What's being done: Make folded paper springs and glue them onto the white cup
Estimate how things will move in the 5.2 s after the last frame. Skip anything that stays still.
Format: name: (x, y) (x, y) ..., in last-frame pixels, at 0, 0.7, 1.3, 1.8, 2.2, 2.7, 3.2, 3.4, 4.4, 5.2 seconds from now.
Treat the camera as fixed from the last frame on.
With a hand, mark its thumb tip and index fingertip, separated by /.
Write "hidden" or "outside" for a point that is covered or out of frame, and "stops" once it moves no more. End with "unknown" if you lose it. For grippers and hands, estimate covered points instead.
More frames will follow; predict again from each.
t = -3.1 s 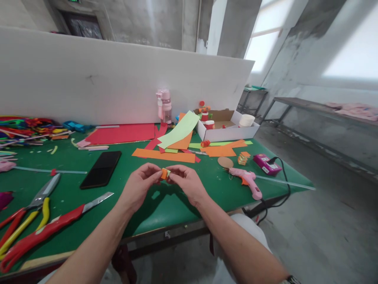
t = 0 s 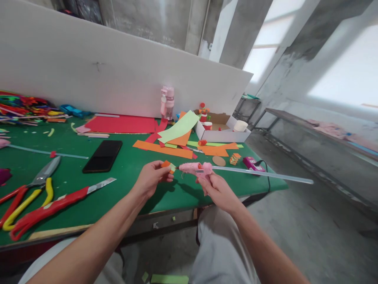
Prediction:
orange and green folded paper spring: (169, 166) (169, 167) (169, 167) (168, 166) (162, 161) (160, 160) (164, 164) (168, 165) (172, 167) (169, 170)
pink hot glue gun: (200, 170) (199, 171) (197, 170) (203, 164) (203, 165) (188, 171) (201, 172) stops
left hand: (177, 167)/(168, 168) (177, 168)/(168, 169) (178, 168)/(168, 168) (175, 165)/(166, 165) (168, 161)/(159, 160) (167, 159)/(158, 160) (168, 162)/(162, 161) (166, 164)/(169, 163) (166, 161)/(166, 160) (171, 169)/(166, 169)
right hand: (198, 176)/(201, 188) (197, 176)/(194, 183) (196, 177)/(191, 178) (200, 171)/(200, 178) (196, 169)/(201, 174) (180, 162)/(182, 167) (167, 165)/(163, 166) (169, 163)/(167, 166) (172, 164)/(169, 166) (171, 169)/(167, 168)

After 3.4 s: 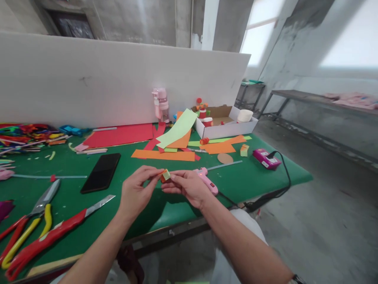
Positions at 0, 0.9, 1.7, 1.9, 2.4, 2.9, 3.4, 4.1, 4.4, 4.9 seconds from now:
orange and green folded paper spring: (165, 175) (169, 176) (166, 180) (163, 183) (171, 182) (169, 181) (167, 179) (172, 178) (171, 182) (165, 180)
left hand: (161, 174)/(165, 173) (161, 171)/(163, 169) (167, 179)/(164, 179) (163, 181)/(160, 182) (167, 190)/(169, 166) (170, 187)/(170, 182) (169, 184)/(167, 179) (164, 190)/(166, 168) (167, 196)/(170, 170) (169, 186)/(166, 178)
right hand: (165, 173)/(163, 176) (169, 173)/(167, 175) (169, 178)/(164, 177) (173, 166)/(165, 183) (171, 174)/(169, 170) (173, 171)/(171, 170) (171, 173)/(170, 179) (175, 169)/(172, 180) (175, 174)/(171, 183) (170, 176)/(169, 183)

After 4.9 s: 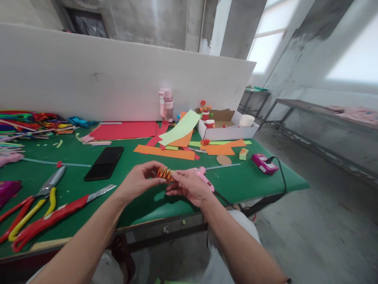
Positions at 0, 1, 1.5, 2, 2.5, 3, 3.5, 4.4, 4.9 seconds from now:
orange and green folded paper spring: (165, 174) (169, 170) (167, 171) (163, 170) (161, 173) (151, 165) (152, 168) (154, 169) (155, 169)
pink hot glue gun: (201, 174) (201, 174) (201, 174) (201, 174) (200, 174) (190, 162) (177, 165) stops
left hand: (168, 180)/(166, 172) (164, 170)/(162, 163) (162, 174)/(155, 168) (159, 172)/(153, 164) (155, 174)/(149, 166) (149, 167)/(142, 161) (153, 168)/(144, 162) (156, 170)/(147, 163) (156, 170)/(148, 164)
right hand: (170, 170)/(168, 177) (175, 169)/(171, 177) (170, 166)/(167, 175) (187, 165)/(188, 174) (204, 180)/(210, 183) (185, 168)/(185, 170) (175, 174)/(173, 176) (176, 174)/(173, 166) (176, 174)/(175, 163)

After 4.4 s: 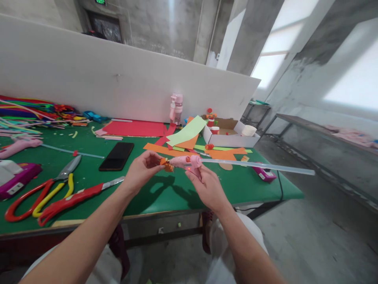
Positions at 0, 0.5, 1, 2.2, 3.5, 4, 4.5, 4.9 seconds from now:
orange and green folded paper spring: (167, 165) (167, 165) (167, 166) (172, 162) (181, 170) (183, 167) (181, 171) (184, 171)
pink hot glue gun: (190, 163) (190, 164) (190, 164) (209, 171) stops
left hand: (169, 166)/(160, 159) (169, 166)/(161, 160) (169, 166)/(160, 160) (168, 161)/(161, 159) (176, 174)/(177, 172) (170, 162)/(169, 163) (177, 167)/(178, 170) (179, 171)/(182, 173)
right hand: (187, 170)/(184, 164) (188, 171)/(186, 161) (188, 171)/(185, 166) (196, 162)/(197, 167) (186, 168)/(179, 171) (188, 168)/(188, 167) (181, 173)/(184, 168) (181, 173)/(185, 169)

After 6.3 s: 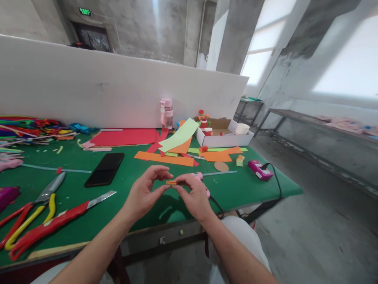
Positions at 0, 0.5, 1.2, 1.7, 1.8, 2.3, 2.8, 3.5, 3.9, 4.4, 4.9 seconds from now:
orange and green folded paper spring: (171, 183) (173, 182) (175, 182) (167, 183) (169, 183) (172, 192) (176, 185) (237, 176) stops
red and white paper cup: (207, 132) (207, 132) (207, 132) (207, 132) (207, 132) (207, 132) (207, 132) (207, 132) (208, 132) (211, 129) (184, 149)
left hand: (169, 183)/(167, 170) (168, 184)/(170, 180) (160, 176)/(153, 183) (170, 180)/(164, 193) (171, 181)/(164, 194) (172, 182)/(163, 197) (168, 174)/(171, 186) (155, 180)/(153, 190) (155, 178)/(153, 198) (163, 179)/(159, 196) (146, 164)/(148, 165)
right hand: (173, 184)/(172, 184) (180, 183)/(170, 182) (184, 185)/(172, 182) (179, 182)/(170, 176) (176, 179)/(170, 180) (172, 185)/(174, 190) (179, 187)/(182, 185) (237, 151)/(234, 153) (212, 129)/(209, 129) (215, 127)/(212, 129) (194, 142)/(193, 144)

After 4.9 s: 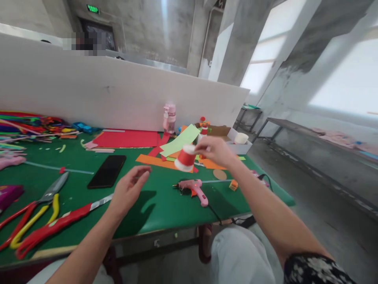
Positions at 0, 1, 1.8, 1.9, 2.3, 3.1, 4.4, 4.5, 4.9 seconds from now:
red and white paper cup: (186, 159) (153, 192) (158, 191) (154, 190) (152, 187) stops
brown cardboard disc: (220, 174) (220, 174) (220, 174) (220, 174) (220, 174) (220, 174) (221, 160) (206, 161) (170, 207)
left hand: (150, 172)/(151, 172) (152, 199)/(155, 173) (159, 194)/(161, 176) (159, 194)/(158, 174) (161, 190)/(157, 165) (160, 191)/(155, 171) (160, 189)/(156, 172) (157, 188)/(152, 170) (143, 181)/(145, 181)
right hand: (196, 152)/(194, 154) (175, 181)/(175, 186) (210, 167)/(205, 169) (206, 172)/(202, 174) (193, 200)/(200, 193) (205, 197)/(205, 196) (221, 160)/(222, 162) (208, 162)/(209, 165) (171, 200)/(176, 199)

